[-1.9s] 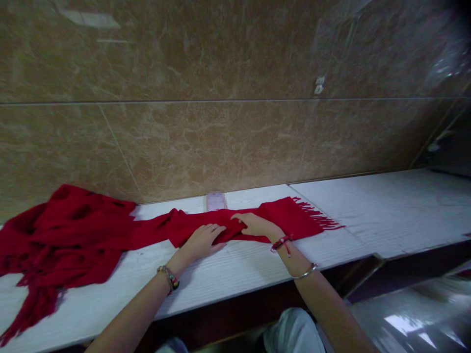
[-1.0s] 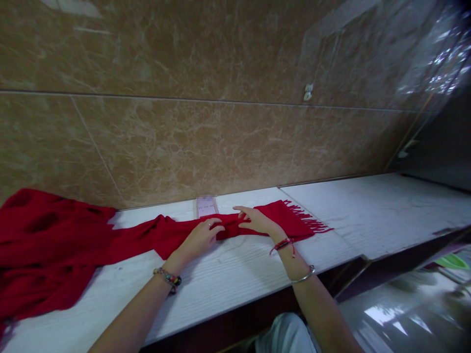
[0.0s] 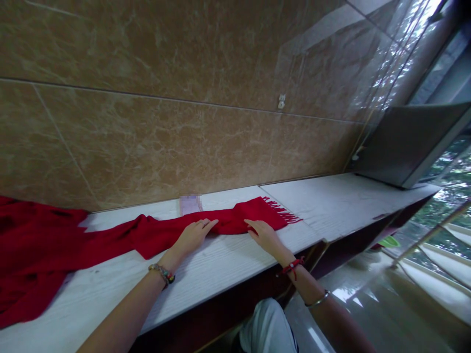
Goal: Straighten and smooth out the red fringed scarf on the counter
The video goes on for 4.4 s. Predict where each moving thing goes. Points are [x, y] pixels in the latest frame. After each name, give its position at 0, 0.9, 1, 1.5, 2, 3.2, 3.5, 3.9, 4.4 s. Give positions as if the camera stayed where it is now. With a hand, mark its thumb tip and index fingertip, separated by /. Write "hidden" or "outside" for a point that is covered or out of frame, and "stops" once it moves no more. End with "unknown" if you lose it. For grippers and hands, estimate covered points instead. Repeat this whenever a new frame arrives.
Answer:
left hand: [204, 231]/[216, 221] [225, 239]/[230, 222] [219, 236]/[226, 224] [198, 233]/[212, 223] [214, 243]/[216, 228] [200, 230]/[209, 221] [192, 233]/[197, 223] [192, 235]/[201, 229] [198, 233]/[200, 228]
right hand: [251, 231]/[243, 221] [254, 231]/[247, 231] [254, 232]/[248, 232] [242, 241]/[237, 240] [225, 238]/[222, 234] [230, 227]/[228, 228] [225, 232]/[222, 221] [212, 235]/[200, 223] [210, 225]/[202, 218]

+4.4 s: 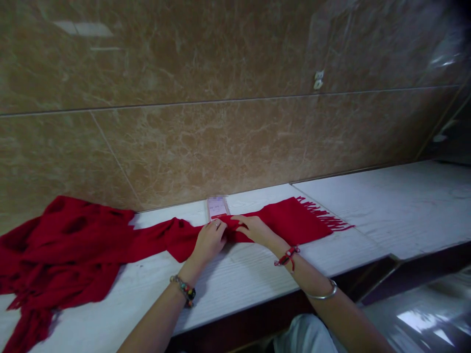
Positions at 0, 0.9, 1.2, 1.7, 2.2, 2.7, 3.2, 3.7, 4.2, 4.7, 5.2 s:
red fringed scarf: [188, 238] [190, 239] [181, 242] [182, 243] [180, 247] [178, 246] [181, 246] [185, 244] [191, 242] [187, 242] [187, 241]
left hand: [225, 235]/[227, 230] [162, 251]/[179, 236] [215, 257]/[224, 233] [216, 249]/[230, 234] [223, 266]/[229, 251] [215, 260]/[222, 260] [222, 263]/[225, 239] [219, 254]/[221, 230] [226, 259]/[231, 248] [221, 246]/[224, 245] [223, 262]/[222, 263]
right hand: [237, 228]/[229, 220] [239, 229]/[235, 231] [238, 242]/[232, 240] [260, 247]/[250, 226] [268, 249]/[257, 248] [269, 255]/[255, 249] [269, 221]/[266, 207] [270, 214]/[268, 205] [259, 235]/[254, 228] [259, 245]/[252, 243] [264, 249]/[261, 253]

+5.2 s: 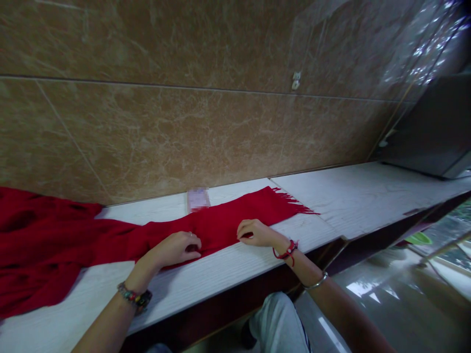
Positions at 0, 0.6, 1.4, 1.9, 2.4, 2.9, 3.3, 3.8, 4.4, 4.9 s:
red fringed scarf: [163, 233] [161, 234] [162, 234] [170, 240] [167, 241] [166, 243] [166, 242] [166, 243] [168, 242] [177, 243]
left hand: [201, 252]/[200, 254] [200, 243]/[203, 246] [197, 253]/[195, 256] [236, 238]/[237, 224] [235, 237]/[227, 220] [235, 238]/[223, 219] [235, 237]/[223, 219] [234, 237]/[223, 219] [233, 238]/[221, 220] [184, 219]/[181, 211]
right hand: [241, 238]/[238, 242] [244, 238]/[239, 233] [249, 236]/[246, 237] [250, 225]/[249, 213] [236, 214]/[231, 202] [257, 200]/[254, 194] [243, 205]/[238, 198] [259, 194]/[257, 188] [262, 205]/[258, 198] [222, 229]/[217, 218]

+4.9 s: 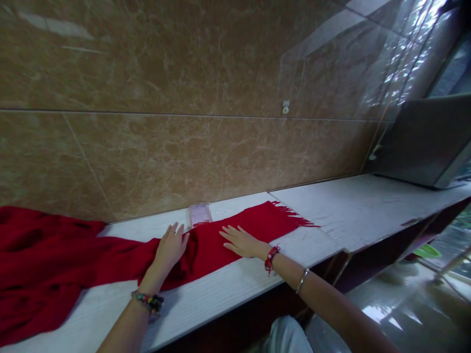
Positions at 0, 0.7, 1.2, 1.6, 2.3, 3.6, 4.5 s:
red fringed scarf: [180, 260] [173, 261] [169, 258] [171, 264] [170, 257] [166, 252] [167, 251]
left hand: [187, 234]/[184, 226] [157, 252]/[165, 249] [143, 234]/[140, 237] [124, 263]/[127, 256] [101, 245]/[107, 242] [199, 261]/[205, 249] [207, 255]/[209, 248]

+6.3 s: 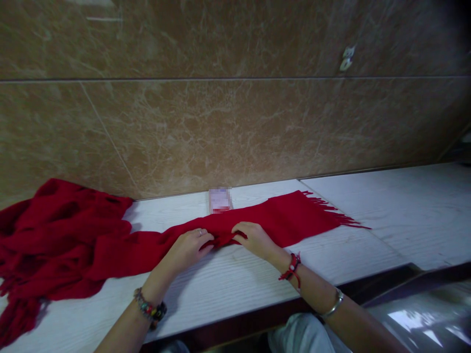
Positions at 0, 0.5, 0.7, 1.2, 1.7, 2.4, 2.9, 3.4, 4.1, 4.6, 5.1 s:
red fringed scarf: [181, 232] [178, 238] [179, 237] [179, 240] [187, 241] [189, 251] [191, 251] [192, 251] [196, 243] [183, 246] [181, 247]
left hand: [211, 243]/[214, 240] [211, 238]/[218, 234] [221, 243]/[221, 234] [212, 238]/[219, 237] [143, 262]/[158, 256] [157, 293]/[168, 256] [172, 285]/[179, 284] [167, 284]/[179, 282] [213, 267]/[196, 241] [219, 235]/[204, 223] [220, 235]/[198, 222]
right hand: [233, 236]/[230, 235] [233, 236]/[226, 234] [232, 236]/[226, 235] [233, 236]/[230, 238] [230, 248]/[229, 250] [231, 262]/[224, 262] [230, 265]/[226, 268] [230, 271]/[227, 273] unknown

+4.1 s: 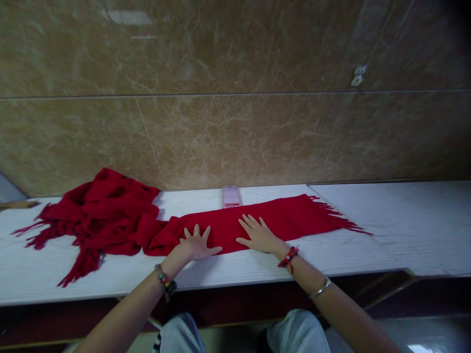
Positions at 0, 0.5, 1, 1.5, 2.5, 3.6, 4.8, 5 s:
red fringed scarf: [210, 227] [199, 229] [197, 230] [197, 231] [195, 232] [194, 230] [198, 234] [201, 234]
left hand: [222, 247]/[209, 227] [228, 224]/[217, 213] [230, 224]/[211, 212] unknown

